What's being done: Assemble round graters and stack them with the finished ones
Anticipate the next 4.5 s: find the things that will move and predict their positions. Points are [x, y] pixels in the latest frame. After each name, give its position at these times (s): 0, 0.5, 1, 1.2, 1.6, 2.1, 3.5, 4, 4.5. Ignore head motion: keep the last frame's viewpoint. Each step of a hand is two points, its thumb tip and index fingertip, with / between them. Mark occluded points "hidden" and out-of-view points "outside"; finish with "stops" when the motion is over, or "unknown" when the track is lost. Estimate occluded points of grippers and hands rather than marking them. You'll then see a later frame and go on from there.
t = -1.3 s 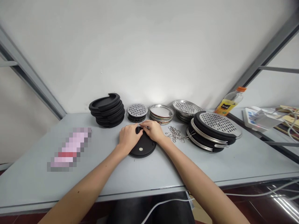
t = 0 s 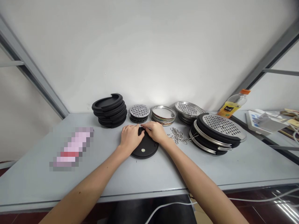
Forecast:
left hand: [142, 131]/[140, 126] [142, 131]/[140, 127] [143, 130]/[140, 128] [142, 130]/[141, 127] [142, 131]/[140, 129] [142, 131]/[142, 128] [143, 131]/[144, 129] [140, 127]/[139, 120] [132, 128]/[135, 121]

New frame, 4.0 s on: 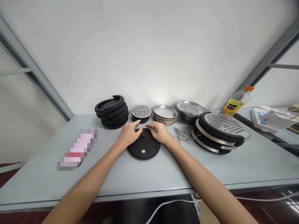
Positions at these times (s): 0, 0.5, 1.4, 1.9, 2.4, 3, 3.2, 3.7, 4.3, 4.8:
round steel grater with black cover: [144, 144] [143, 144] [143, 144] [143, 144] [144, 144] [144, 144] [143, 144] [143, 144] [144, 142] [145, 138]
left hand: [142, 127]/[141, 120] [134, 128]/[137, 122] [134, 129]/[137, 123] [135, 129]/[138, 125] [137, 131]/[139, 125] [138, 131]/[141, 129] [139, 132]/[141, 129] [141, 135]/[142, 129] [138, 160]/[144, 130] [140, 149]/[143, 126]
right hand: [150, 128]/[145, 127] [149, 129]/[144, 128] [151, 128]/[145, 125] [148, 127]/[144, 123] [148, 126]/[144, 124] [153, 123]/[152, 125] [151, 126]/[149, 126] [150, 129]/[145, 127] [150, 127]/[146, 125] [151, 124]/[147, 128]

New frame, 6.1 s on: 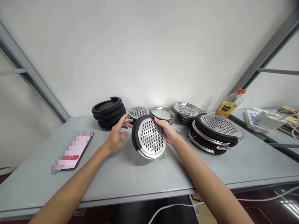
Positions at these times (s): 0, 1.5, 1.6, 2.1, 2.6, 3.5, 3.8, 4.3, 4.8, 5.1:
round steel grater with black cover: [149, 137] [140, 139] [140, 138] [140, 139] [140, 139] [141, 139] [141, 137] [140, 134] stops
left hand: [128, 130]/[129, 113] [136, 150]/[137, 128] [136, 150]/[136, 127] [132, 153]/[133, 126] [132, 153]/[134, 126] [134, 155]/[133, 127] [135, 152]/[133, 127] [134, 144]/[137, 129] [130, 137]/[140, 130] [131, 140]/[139, 131]
right hand: [153, 118]/[149, 124] [145, 137]/[142, 128] [145, 139]/[142, 128] [146, 143]/[143, 128] [148, 143]/[146, 126] [149, 152]/[145, 125] [150, 147]/[146, 126] [160, 125]/[150, 125] [155, 136]/[149, 127] [150, 138]/[147, 128]

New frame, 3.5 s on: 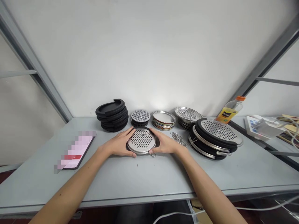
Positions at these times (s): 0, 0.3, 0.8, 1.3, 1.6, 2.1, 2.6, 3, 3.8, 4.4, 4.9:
left hand: [135, 157]/[135, 128] [136, 153]/[135, 129] [135, 145]/[139, 131] [132, 139]/[141, 132] [133, 141]/[141, 133] [136, 151]/[139, 132] [136, 149]/[139, 131] [137, 153]/[140, 130] [137, 148]/[139, 133] [137, 144]/[140, 131] [136, 140]/[137, 126]
right hand: [151, 154]/[147, 127] [151, 149]/[148, 128] [162, 128]/[152, 128] [156, 139]/[151, 129] [152, 140]/[149, 131] [153, 142]/[144, 134] [154, 142]/[143, 134] [153, 141]/[143, 134] [151, 146]/[144, 134] [150, 143]/[143, 134] [150, 141]/[144, 132]

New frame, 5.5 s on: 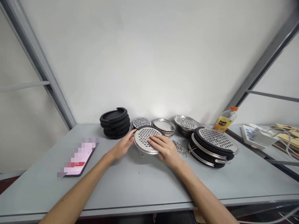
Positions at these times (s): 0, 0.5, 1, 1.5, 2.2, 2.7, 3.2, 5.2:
round steel grater with black cover: [149, 140] [179, 137] [217, 135] [215, 136] [216, 136] [216, 135] stops
left hand: [134, 137]/[138, 129] [135, 138]/[141, 137] [142, 147]/[146, 147] [142, 147]/[146, 149] [143, 148]/[146, 150] [143, 149]/[147, 151] [144, 150]/[147, 152] [145, 152]/[148, 151]
right hand: [155, 147]/[147, 140] [189, 147]/[178, 137] [225, 143]/[218, 133] [214, 141]/[217, 132] [214, 146]/[217, 134] [215, 142]/[218, 134] [217, 142]/[219, 134] [201, 128]/[209, 125]

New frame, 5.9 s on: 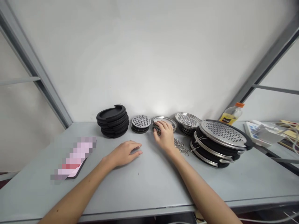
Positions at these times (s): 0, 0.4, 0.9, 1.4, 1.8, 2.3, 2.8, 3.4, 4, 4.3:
shiny metal disc with red underside: [164, 122] [164, 122] [164, 122] [148, 136] [147, 143] [146, 148] [146, 150] stops
left hand: [141, 152]/[143, 147] [143, 154]/[144, 149] [140, 150]/[141, 139] [138, 143]/[138, 128] [139, 147]/[142, 142] [144, 161]/[143, 154] [144, 167]/[145, 153] [142, 167]/[145, 143] [142, 166]/[145, 148] [142, 166]/[145, 149]
right hand: [156, 128]/[153, 121] [163, 128]/[160, 127] [175, 120]/[171, 120] [163, 129]/[157, 130] [158, 131]/[153, 139] [147, 138]/[147, 144] [146, 139]/[145, 144] [146, 140]/[144, 143] [152, 138]/[154, 139] [153, 138]/[157, 137]

